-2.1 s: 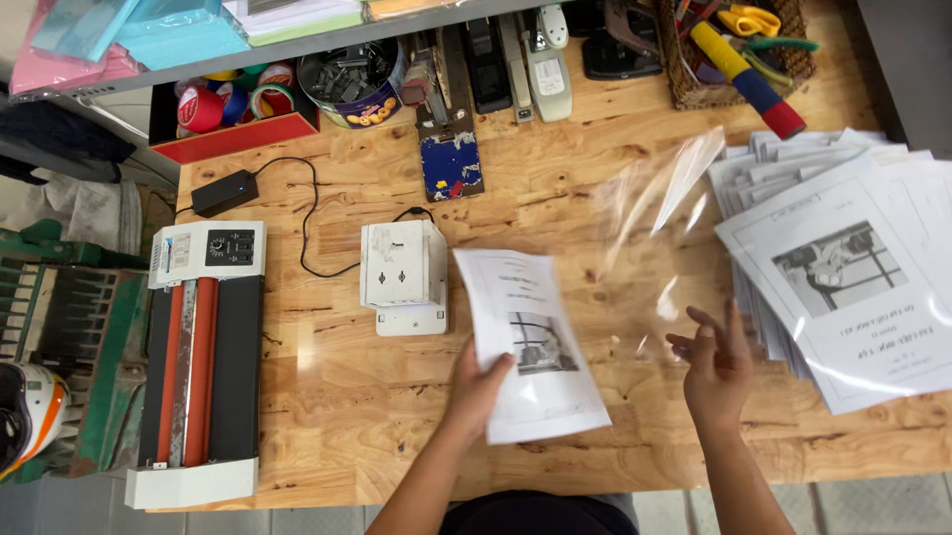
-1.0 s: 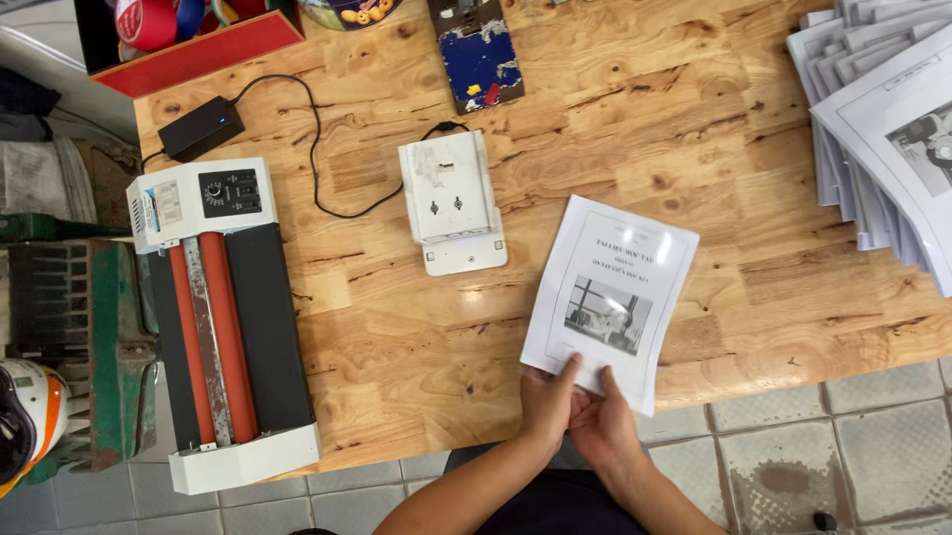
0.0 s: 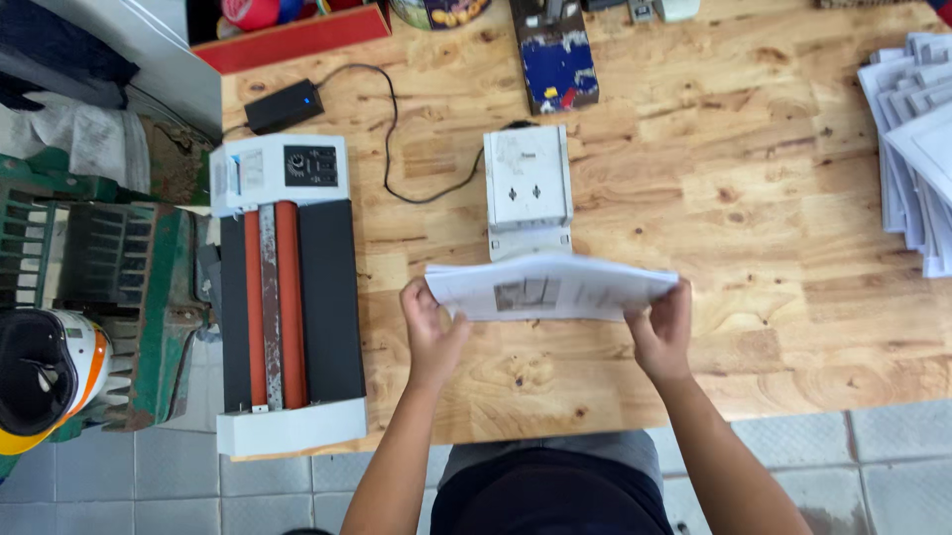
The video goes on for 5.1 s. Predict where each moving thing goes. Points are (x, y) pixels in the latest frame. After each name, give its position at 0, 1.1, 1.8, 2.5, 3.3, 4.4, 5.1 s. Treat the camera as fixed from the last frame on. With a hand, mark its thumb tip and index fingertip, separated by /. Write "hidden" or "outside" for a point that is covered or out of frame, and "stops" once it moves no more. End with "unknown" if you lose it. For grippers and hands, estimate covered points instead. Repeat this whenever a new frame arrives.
printed booklet with clear cover: (550, 288) (535, 277) (506, 370) (488, 348) (499, 354) (558, 294) (566, 285)
left hand: (462, 311)/(429, 278) (536, 365)/(467, 307) (429, 367)/(428, 351) (428, 380)/(426, 363) (442, 384)/(440, 367) (486, 306)/(467, 273) (525, 343)/(469, 300)
right hand: (627, 303)/(648, 276) (602, 309)/(598, 277) (460, 297)/(445, 246) (298, 191)/(299, 164) (273, 188)/(267, 161) (656, 290)/(670, 269) (620, 328)/(637, 296)

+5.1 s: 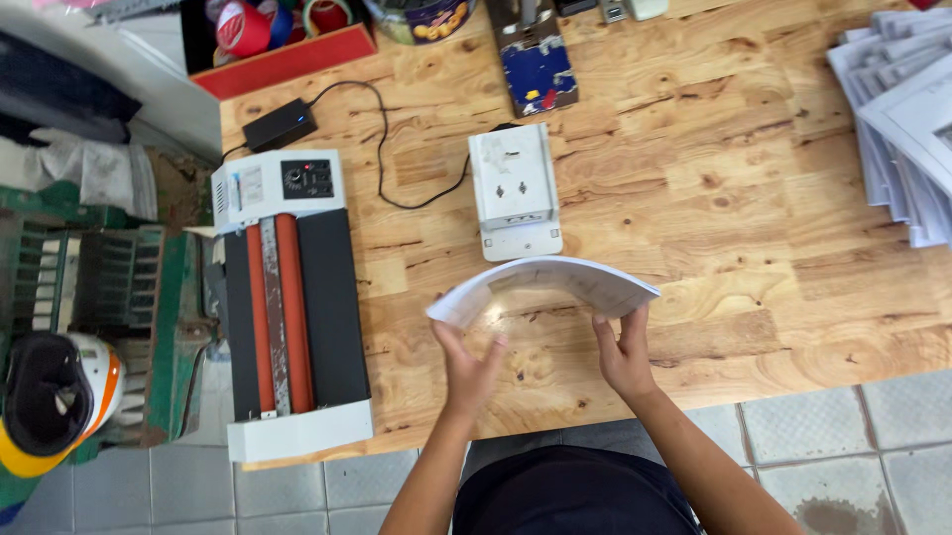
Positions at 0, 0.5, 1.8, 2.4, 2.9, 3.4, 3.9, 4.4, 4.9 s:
printed booklet with clear cover: (544, 282) (548, 291) (522, 297) (496, 328) (538, 312) (530, 291) stops
left hand: (505, 339)/(451, 299) (515, 340)/(479, 313) (470, 316)/(453, 294) (557, 335)/(562, 302) (432, 319)/(435, 311) (460, 306)/(439, 288) (458, 307)/(444, 298) (453, 309)/(449, 299) (456, 306)/(453, 301)
right hand: (598, 323)/(613, 291) (545, 293)/(532, 247) (562, 313)/(566, 288) (558, 334)/(552, 312) (625, 318)/(622, 306) (605, 290)/(618, 258) (604, 284)/(639, 242) (602, 286)/(633, 243) (609, 288)/(610, 274)

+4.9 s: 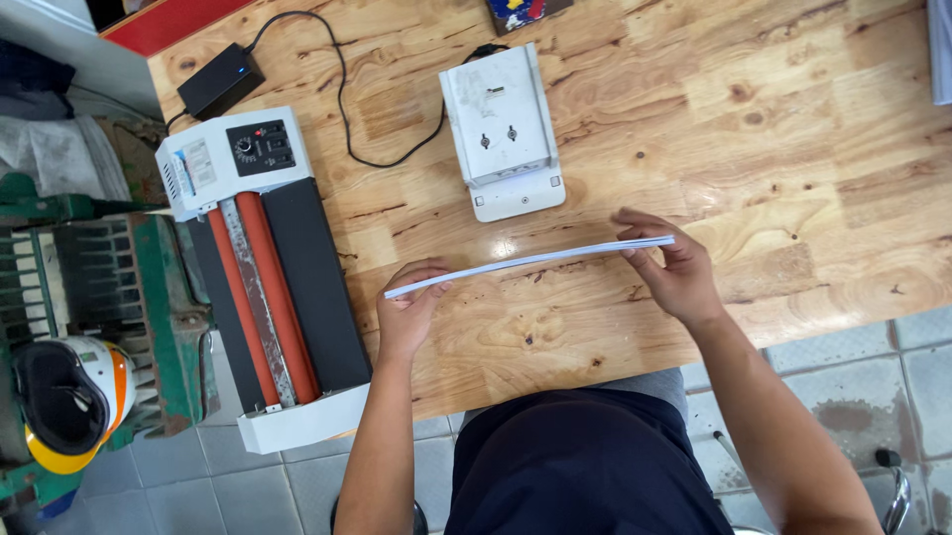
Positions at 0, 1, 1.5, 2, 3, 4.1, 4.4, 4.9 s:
printed booklet with clear cover: (530, 262) (519, 225) (503, 231) (462, 242) (563, 235) (624, 233) (809, 277) outside
left hand: (450, 282)/(445, 276) (449, 227)/(446, 230) (437, 241)/(433, 244) (396, 243)/(395, 247) (485, 236)/(421, 217) (531, 292)/(507, 261) (704, 268)/(696, 202) (786, 168)/(762, 165)
right hand: (623, 249)/(624, 232) (599, 184)/(593, 185) (582, 225)/(575, 215) (534, 242)/(529, 241) (641, 247)/(633, 240) (706, 240)/(696, 231) (897, 282)/(860, 263) outside

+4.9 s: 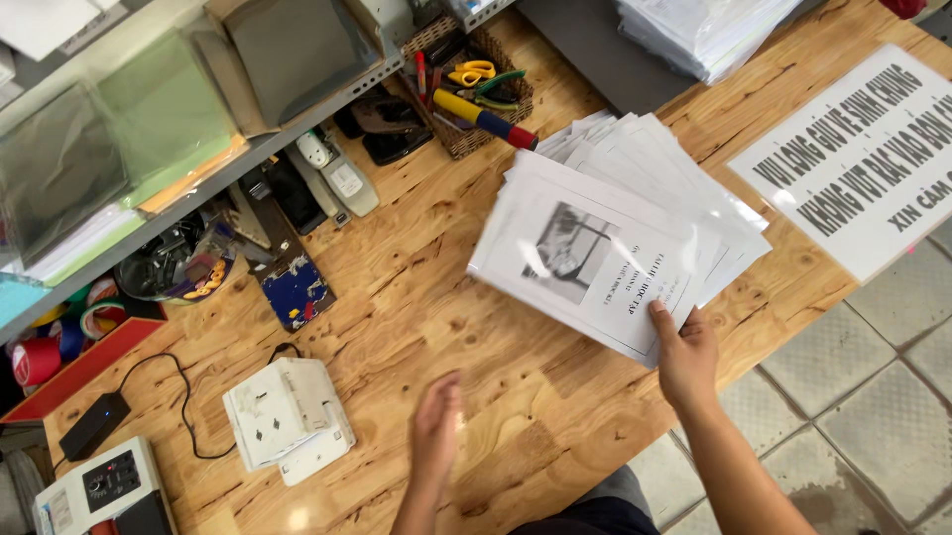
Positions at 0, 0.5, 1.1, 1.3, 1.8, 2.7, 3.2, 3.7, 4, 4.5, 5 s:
printed booklet with clear cover: (588, 256) (635, 247) (595, 273) (592, 276) (584, 282) (475, 428) (489, 439) (477, 438) (479, 438) (455, 449) (455, 449)
printed booklet with clear cover: hidden hidden hidden hidden hidden (631, 231) (631, 231) (631, 231) (631, 231) (608, 258) (623, 275)
left hand: (452, 388)/(457, 379) (598, 273)/(560, 266) (543, 264)/(553, 261) (552, 266)/(561, 266) (543, 281)/(548, 275) (466, 467)/(445, 440) (464, 452)/(441, 430) (435, 444)/(426, 442) (442, 457)/(432, 447) (532, 324)/(518, 316) (585, 275)/(565, 270)
right hand: (651, 306)/(648, 297) (731, 271)/(784, 251) (638, 224)/(667, 186) (661, 190)/(684, 161) (629, 233)/(658, 219) (537, 407)/(535, 372) (528, 412)/(520, 391) (514, 422)/(515, 407) (509, 415)/(520, 387) (629, 233)/(667, 187) (668, 208)/(686, 164)

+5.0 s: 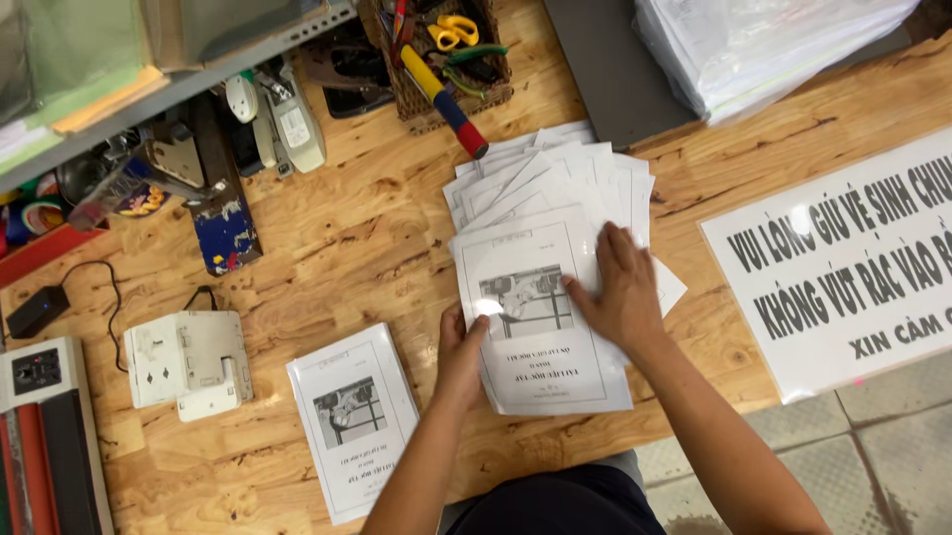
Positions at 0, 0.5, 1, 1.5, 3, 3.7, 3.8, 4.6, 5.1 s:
printed booklet with clear cover: (538, 315) (445, 360) (350, 450) (340, 427) stops
stack of printed booklets: hidden (546, 292) (531, 298) (518, 285) (512, 272) (512, 270) (514, 272) (475, 370) (512, 494)
left hand: (481, 317)/(470, 302) (388, 379)/(368, 366) (307, 447)/(268, 439) (456, 287)/(456, 284) (448, 269)/(447, 261) (446, 267)/(447, 257) (448, 268)/(447, 258) (411, 325)/(396, 294) (483, 527)/(438, 467)
right hand: (568, 278)/(605, 231) (576, 269)/(615, 226) (567, 277)/(613, 243) (564, 266)/(601, 239) (571, 210)/(587, 194) (578, 211)/(603, 186) (575, 214)/(604, 183) (542, 365)/(538, 316) (561, 484)/(576, 436)

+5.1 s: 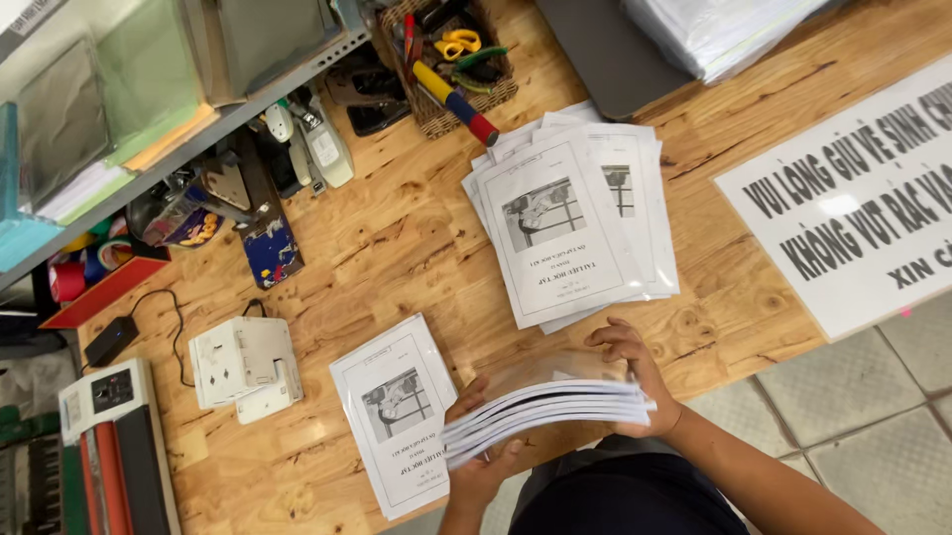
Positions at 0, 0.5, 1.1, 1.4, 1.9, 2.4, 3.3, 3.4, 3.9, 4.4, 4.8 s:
stack of printed booklets: (546, 406) (550, 396) (536, 404) (535, 397) (465, 356) (384, 427) (386, 405) (386, 407) (382, 411) (398, 405) (383, 411)
left hand: (519, 433)/(474, 382) (523, 416)/(482, 376) (525, 421)/(469, 360) (525, 414)/(482, 376) (465, 388)/(452, 378) (367, 460)/(377, 445) (318, 414)/(330, 406) (325, 417)/(330, 407) (324, 422)/(329, 413) (335, 420)/(338, 412) (318, 426)/(293, 418)
right hand: (594, 397)/(605, 346) (608, 402)/(605, 370) (589, 402)/(600, 350) (581, 395)/(592, 355) (501, 336)/(510, 287) (332, 416)/(321, 382) (419, 345)/(441, 332) (415, 353)/(439, 337) (413, 353)/(429, 339) (434, 346)/(449, 335) (430, 350)/(443, 328)

